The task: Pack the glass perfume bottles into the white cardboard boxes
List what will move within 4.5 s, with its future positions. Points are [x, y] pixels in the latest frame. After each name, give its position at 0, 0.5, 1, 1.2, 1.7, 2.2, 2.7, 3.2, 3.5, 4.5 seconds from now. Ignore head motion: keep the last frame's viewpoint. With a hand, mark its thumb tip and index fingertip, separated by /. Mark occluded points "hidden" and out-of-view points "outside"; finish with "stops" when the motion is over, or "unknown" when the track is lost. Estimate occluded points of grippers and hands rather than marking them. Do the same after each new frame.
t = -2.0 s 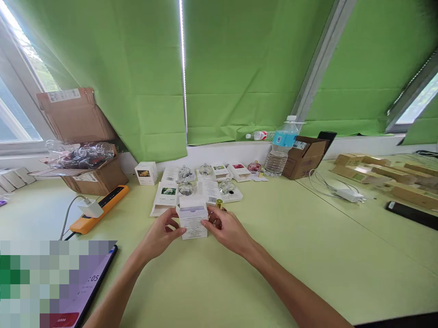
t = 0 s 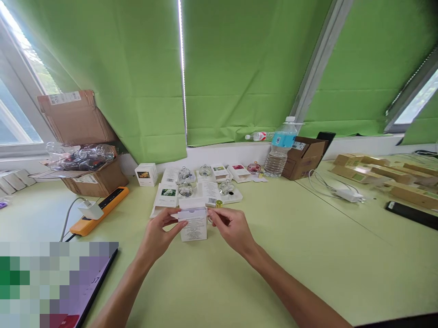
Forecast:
pink glass perfume bottle with gold cap: [217, 213] [217, 213] [217, 213] [217, 213] [217, 214] [218, 214] [221, 201] [226, 195] [217, 204] [209, 208]
left hand: [186, 222]/[182, 213] [183, 223]/[183, 212] [185, 223]/[182, 212] [184, 223]/[181, 211] [185, 222]/[181, 209] [185, 223]/[181, 207] [186, 223]/[182, 205] [187, 224]/[183, 204] [189, 227]/[186, 207] [196, 238]/[197, 225]
right hand: [211, 214]/[208, 220] [205, 225]/[202, 230] [220, 210]/[214, 202] [226, 201]/[223, 193] [216, 216]/[220, 216] [217, 215]/[223, 218] [221, 203]/[227, 208] [229, 202]/[230, 201] [222, 211]/[221, 204] [215, 214]/[223, 219]

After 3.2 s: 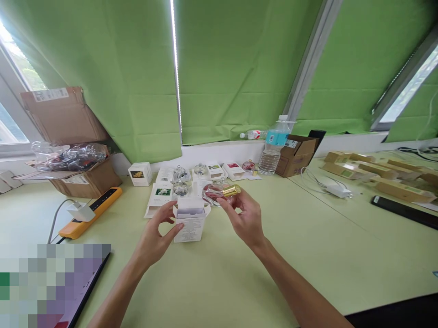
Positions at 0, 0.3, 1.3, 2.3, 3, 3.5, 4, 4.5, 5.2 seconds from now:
white cardboard perfume box: [190, 224] [193, 226] [195, 224] [191, 217] [185, 218] stops
pink glass perfume bottle with gold cap: [218, 193] [210, 202] [203, 207] [214, 201] [209, 205] [208, 206] [206, 207] [207, 209] [206, 213]
left hand: [181, 223]/[177, 203] [183, 226]/[180, 207] [190, 237]/[191, 224] [181, 215]/[183, 210] [176, 213]/[179, 211] stops
right hand: [222, 200]/[223, 199] [215, 210]/[215, 203] [208, 213]/[217, 218] [211, 204]/[211, 206] [208, 207]/[209, 209] [209, 206]/[208, 211] [208, 210]/[205, 210] [207, 213]/[204, 207] [206, 217]/[202, 213]

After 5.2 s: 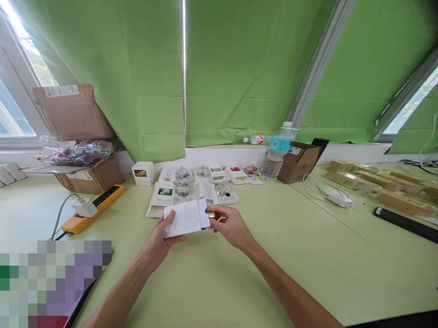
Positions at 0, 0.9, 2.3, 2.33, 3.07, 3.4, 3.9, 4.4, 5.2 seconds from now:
white cardboard perfume box: [185, 218] [184, 218] [189, 222] [189, 222] [187, 220] [182, 214] [186, 213] [197, 215] [193, 225]
left hand: [176, 214]/[180, 212] [176, 214]/[179, 213] [180, 217]/[183, 216] [180, 217]/[183, 216] [178, 215]/[181, 213] [174, 213]/[175, 209] [177, 213]/[182, 207] [193, 227]/[194, 220] [195, 230]/[195, 217]
right hand: [209, 219]/[204, 215] [209, 218]/[205, 213] [208, 224]/[203, 228] [208, 224]/[203, 228] [212, 214]/[205, 212] [206, 215]/[206, 209] [196, 223]/[195, 225] [206, 215]/[201, 212] [202, 224]/[197, 212]

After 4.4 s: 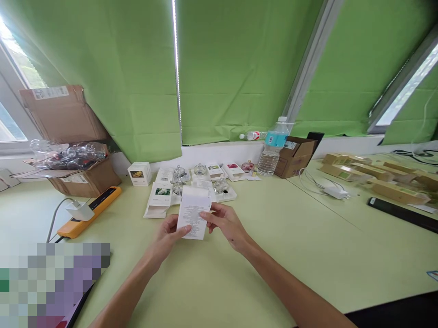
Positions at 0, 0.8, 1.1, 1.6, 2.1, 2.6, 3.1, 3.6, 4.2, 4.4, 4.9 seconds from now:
white cardboard perfume box: [194, 214] [191, 224] stops
left hand: [190, 226]/[191, 218] [193, 229]/[193, 216] [185, 216]/[189, 209] [184, 215]/[188, 209] [185, 217]/[188, 211] [185, 218]/[188, 215] [185, 217]/[188, 213] [184, 217]/[187, 213] [184, 218]/[188, 218] [184, 217]/[187, 222] [185, 217]/[186, 226]
right hand: [203, 213]/[199, 211] [199, 222]/[195, 210] [201, 214]/[195, 210] [202, 213]/[194, 210] [201, 214]/[194, 210] [201, 214]/[194, 212] [201, 215]/[196, 215] [201, 215]/[197, 217] [201, 216]/[196, 219] [200, 216]/[197, 220] [201, 216]/[194, 216]

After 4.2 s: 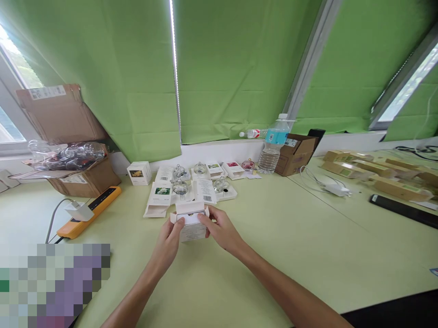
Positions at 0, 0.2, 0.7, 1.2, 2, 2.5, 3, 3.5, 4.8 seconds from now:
left hand: [184, 217]/[188, 217] [184, 217]/[186, 222] [185, 216]/[186, 225] [184, 217]/[186, 217] [183, 217]/[185, 214] [185, 215]/[189, 212] [172, 209]/[191, 207] [169, 208]/[189, 209] [180, 212]/[190, 211]
right hand: [201, 215]/[196, 219] [200, 215]/[197, 220] [201, 215]/[194, 215] [201, 215]/[194, 216] [201, 215]/[199, 221] [201, 214]/[196, 217] [208, 205]/[196, 215] [213, 200]/[196, 212] [208, 203]/[198, 214]

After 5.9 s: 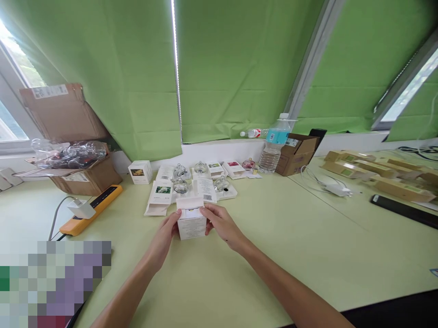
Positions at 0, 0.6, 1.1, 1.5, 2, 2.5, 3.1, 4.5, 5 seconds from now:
left hand: [181, 210]/[191, 212] [184, 215]/[182, 201] [182, 215]/[185, 209] [185, 219]/[186, 209] [188, 222]/[189, 209] [189, 225]/[189, 208] [182, 219]/[186, 211] stops
right hand: [202, 208]/[199, 218] [203, 210]/[196, 208] [203, 211]/[196, 206] [202, 218]/[195, 207] [199, 222]/[192, 207] [198, 223]/[193, 204] [202, 216]/[195, 204] [202, 214]/[196, 205] [204, 210]/[197, 205]

